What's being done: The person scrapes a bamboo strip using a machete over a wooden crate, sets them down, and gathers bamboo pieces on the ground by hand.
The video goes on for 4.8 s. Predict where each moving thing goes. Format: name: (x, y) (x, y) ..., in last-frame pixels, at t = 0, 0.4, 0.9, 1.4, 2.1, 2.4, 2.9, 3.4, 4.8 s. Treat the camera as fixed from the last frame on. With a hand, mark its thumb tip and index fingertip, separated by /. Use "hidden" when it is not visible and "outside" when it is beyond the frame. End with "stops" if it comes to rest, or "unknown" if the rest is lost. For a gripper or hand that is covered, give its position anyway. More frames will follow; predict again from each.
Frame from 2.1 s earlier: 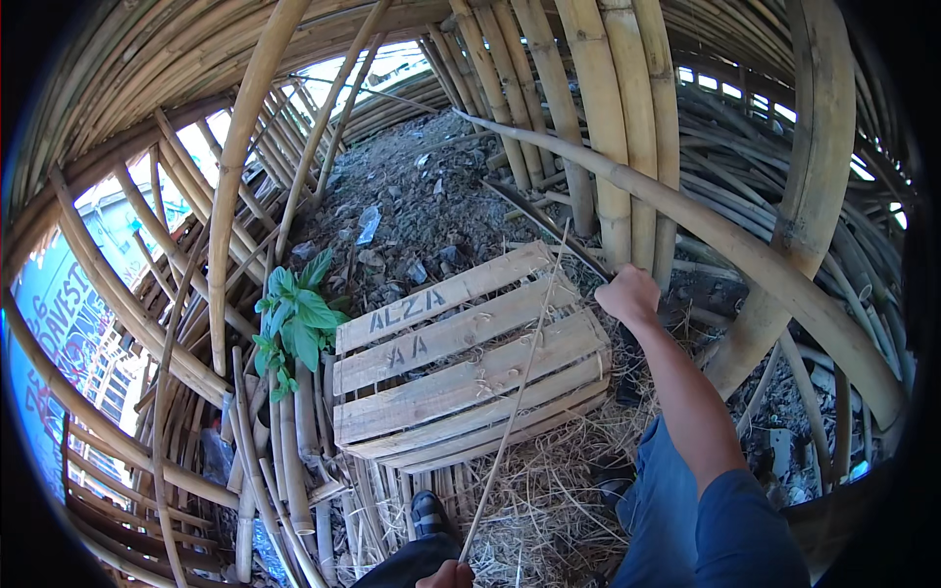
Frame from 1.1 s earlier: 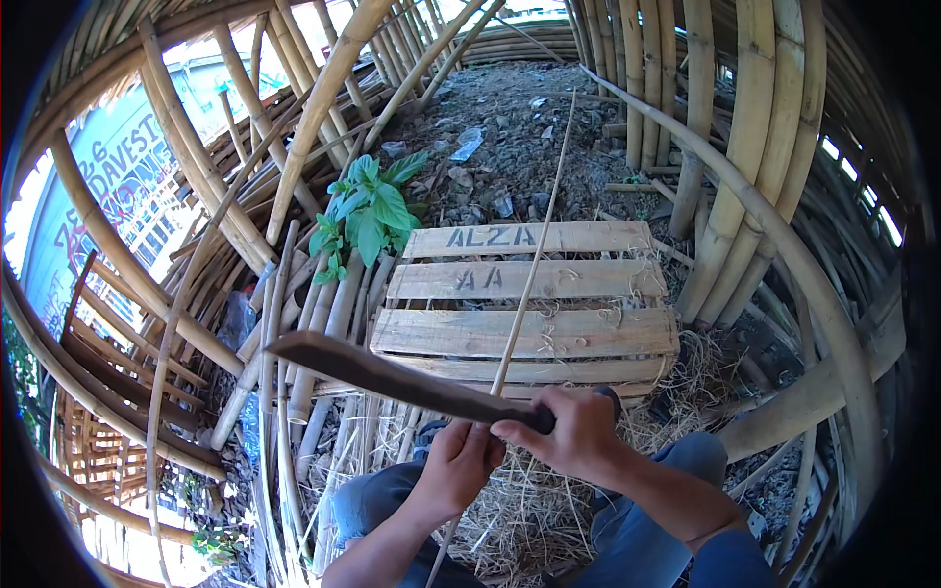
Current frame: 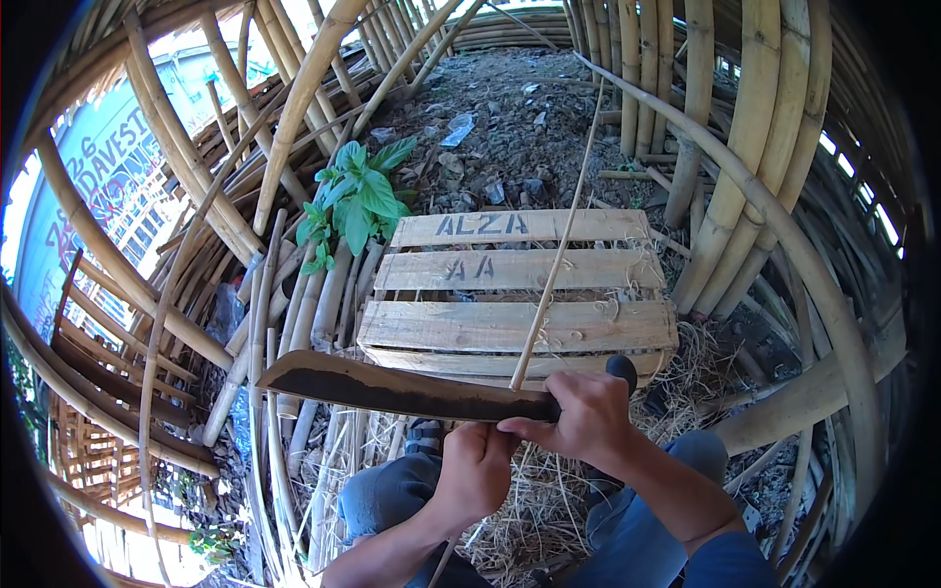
machete with black handle: (441, 397) (454, 386) (497, 340) (438, 402) (463, 377) (475, 367) (513, 310) (551, 264) (547, 240)
long thin bamboo strip: (538, 323) (530, 323) (510, 321) (526, 321) (525, 321) (523, 322) (517, 335) (532, 320) (495, 323)
left hand: (503, 424)/(521, 436) (499, 410)/(516, 425) (484, 416)/(503, 430) (492, 423)/(511, 437) (488, 420)/(505, 440) (488, 419)/(505, 440) (485, 425)/(502, 446) (483, 436)/(500, 455) (451, 438)/(476, 449)
right hand: (503, 429)/(563, 406) (512, 418)/(569, 392) (539, 380)/(589, 370) (499, 436)/(551, 410) (523, 409)/(574, 384) (529, 398)/(582, 374) (562, 353)/(609, 348) (595, 317)/(633, 324) (599, 331)/(618, 350)

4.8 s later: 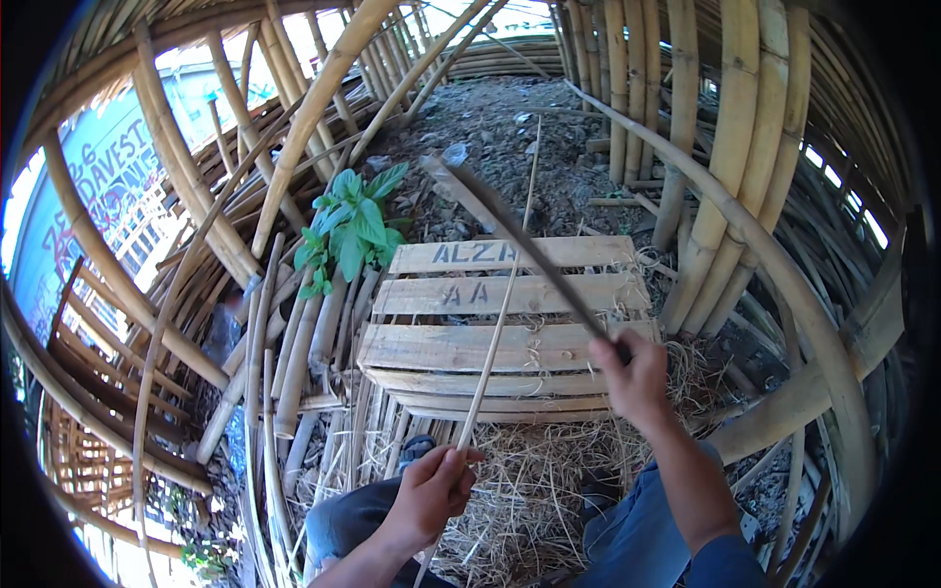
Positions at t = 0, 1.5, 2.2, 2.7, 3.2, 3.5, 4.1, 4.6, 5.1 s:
machete with black handle: (541, 265) (438, 422) (452, 406) (463, 383) (438, 432) (449, 407) (455, 386) (451, 403) (463, 393)
long thin bamboo strip: (494, 343) (518, 337) (517, 341) (527, 336) (525, 340) (528, 337) (517, 338) (516, 341) (510, 345)
left hand: (453, 451)/(477, 461) (486, 427)/(499, 452) (487, 431)/(498, 458) (491, 437)/(502, 466) (488, 438)/(501, 467) (492, 440)/(504, 469) (487, 437)/(499, 466) (485, 434)/(496, 464) (480, 435)/(491, 467)
right hand: (591, 347)/(609, 366) (502, 449)/(549, 422) (509, 437)/(559, 417) (522, 420)/(567, 409) (505, 450)/(549, 426) (512, 435)/(558, 419) (513, 430)/(555, 418) (513, 436)/(562, 413) (523, 424)/(569, 402)

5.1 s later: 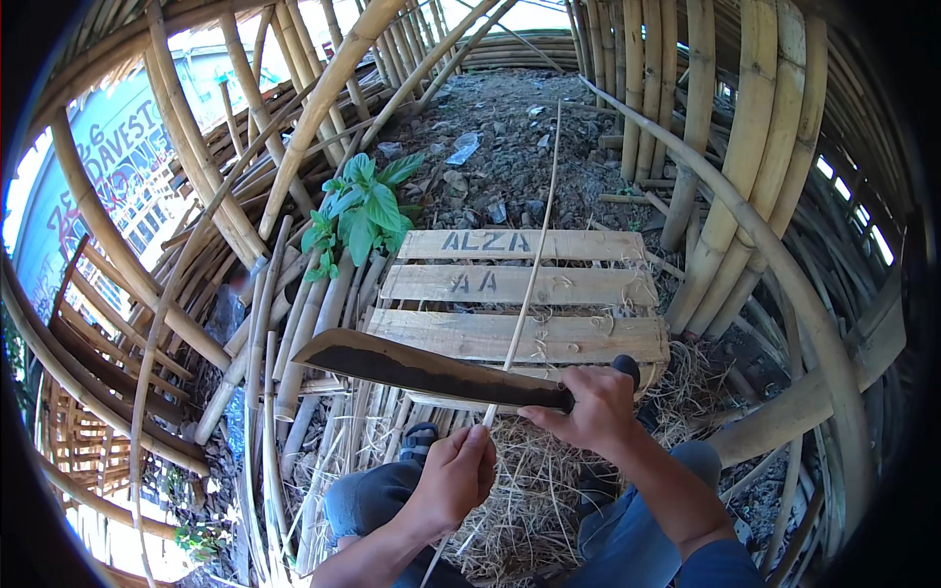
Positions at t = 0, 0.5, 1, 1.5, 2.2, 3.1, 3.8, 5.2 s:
machete with black handle: (466, 381) (494, 343) (466, 391) (487, 365) (508, 324) (530, 306) (575, 260) (587, 251)
long thin bamboo strip: (516, 335) (512, 330) (516, 332) (535, 331) (541, 320) (551, 338) (560, 335) (563, 339)
left hand: (481, 424)/(491, 457) (472, 428)/(482, 461) (475, 431)/(483, 464) (479, 445)/(485, 479) (476, 449)/(482, 483) (482, 469)/(474, 494) (461, 475)/(465, 504) (459, 484)/(461, 505)
right hand: (525, 415)/(571, 396) (540, 391)/(584, 380) (524, 421)/(568, 396) (547, 397)/(587, 383) (561, 362)/(596, 365) (573, 359)/(608, 358) (612, 320)/(631, 343) (614, 306)/(631, 333)

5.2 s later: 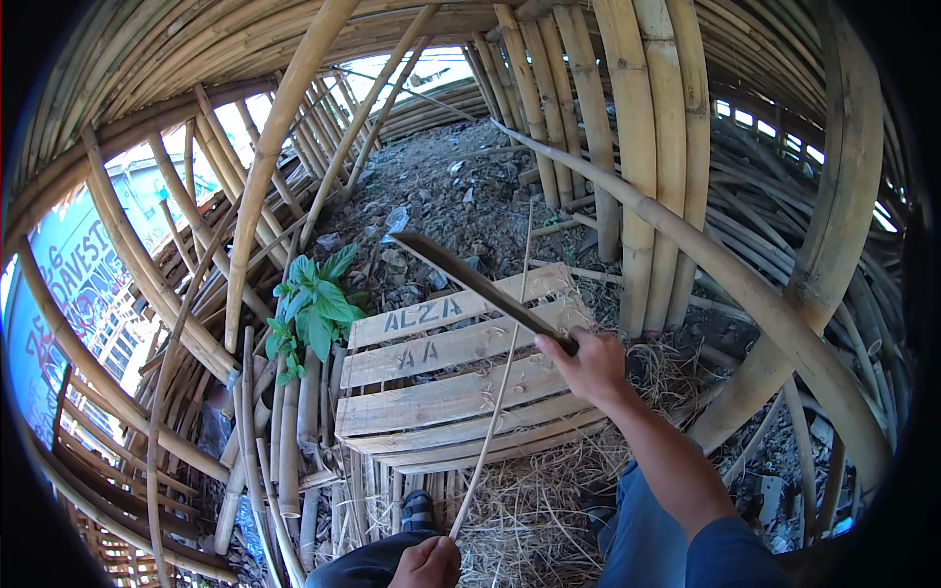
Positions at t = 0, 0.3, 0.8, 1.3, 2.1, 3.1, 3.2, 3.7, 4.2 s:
machete with black handle: (501, 300) (527, 268) (541, 259) (567, 240) (405, 429) (407, 467) (408, 465) (417, 462) (416, 461)
long thin bamboo strip: (503, 385) (515, 389) (522, 386) (438, 411) (482, 388) (471, 392) stops
left hand: (447, 535)/(455, 553) (457, 547)/(461, 561) (446, 550)/(455, 571) (422, 509)/(439, 524) (470, 472)/(488, 475) (478, 472)/(492, 471) (478, 474)/(492, 476) (473, 476)/(483, 481) (469, 472)/(482, 486)
right hand: (539, 342)/(569, 359) (559, 310)/(584, 335) (572, 307)/(597, 333) (594, 296)/(611, 330) (471, 474)/(500, 456) (466, 482)/(496, 460) (466, 481)/(499, 460) (469, 472)/(511, 448) (473, 469)/(510, 447)

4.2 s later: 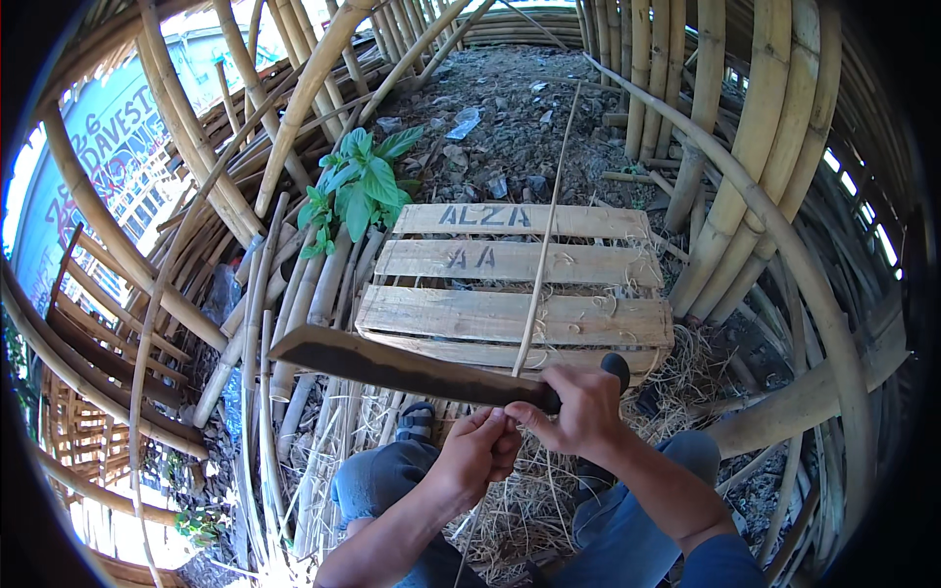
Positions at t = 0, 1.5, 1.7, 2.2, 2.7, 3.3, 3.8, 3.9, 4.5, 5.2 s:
machete with black handle: (448, 379) (468, 325) (444, 375) (442, 375) (456, 338) (452, 337) (456, 341) (486, 291) (460, 333) (460, 334)
long thin bamboo strip: (529, 323) (524, 327) (522, 320) (522, 321) (517, 326) (509, 326) (519, 324) (520, 339) (515, 324) (519, 321)
left hand: (501, 406)/(511, 426) (491, 402)/(492, 437) (492, 403)/(493, 430) (489, 399)/(495, 431) (484, 402)/(490, 437) (475, 400)/(480, 436) (486, 405)/(486, 441) stops
right hand: (512, 406)/(553, 391) (512, 387)/(558, 384) (498, 415)/(550, 396) (501, 400)/(550, 383) (509, 392)/(556, 385) (505, 389)/(553, 381) (515, 377)/(558, 373) (523, 358)/(561, 364) (509, 384)/(552, 381) (521, 369)/(557, 371)

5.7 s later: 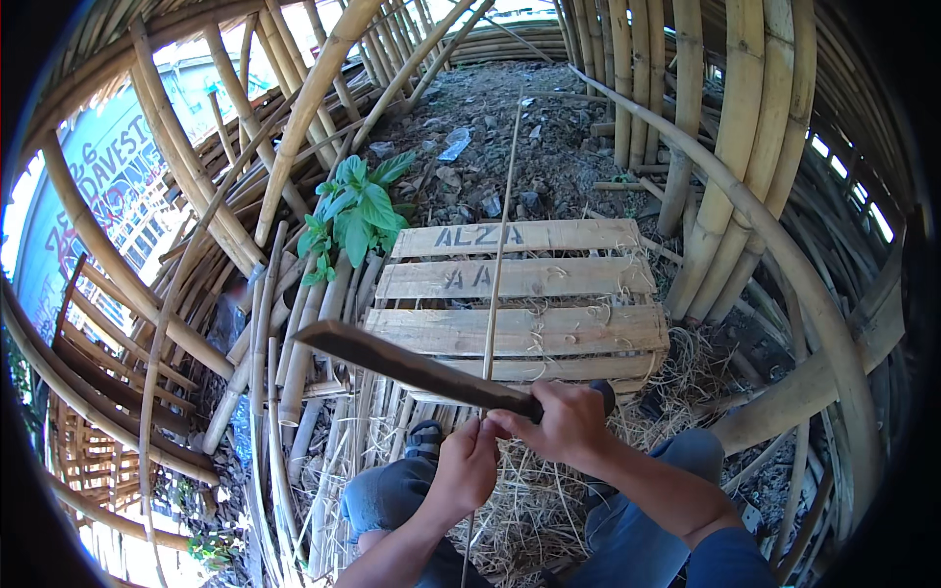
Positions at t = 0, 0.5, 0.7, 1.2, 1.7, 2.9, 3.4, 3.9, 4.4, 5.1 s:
machete with black handle: (450, 382) (449, 383) (449, 380) (453, 382) (455, 392) (472, 337) (483, 331) (457, 388) (457, 382) (444, 381)
long thin bamboo strip: (490, 338) (498, 336) (496, 336) (490, 344) (491, 342) (502, 350) (515, 344) (507, 332) (512, 330) hidden
left hand: (489, 420)/(504, 436) (488, 419)/(493, 442) (486, 418)/(491, 440) (480, 420)/(488, 446) (485, 421)/(492, 450) (491, 427)/(497, 455) (493, 443)/(498, 470) stops
right hand: (501, 411)/(540, 401) (498, 412)/(547, 397) (496, 410)/(544, 391) (496, 414)/(543, 397) (500, 412)/(546, 392) (511, 384)/(554, 375) (524, 367)/(562, 361) (500, 421)/(545, 405) (508, 409)/(549, 401) (495, 413)/(534, 398)

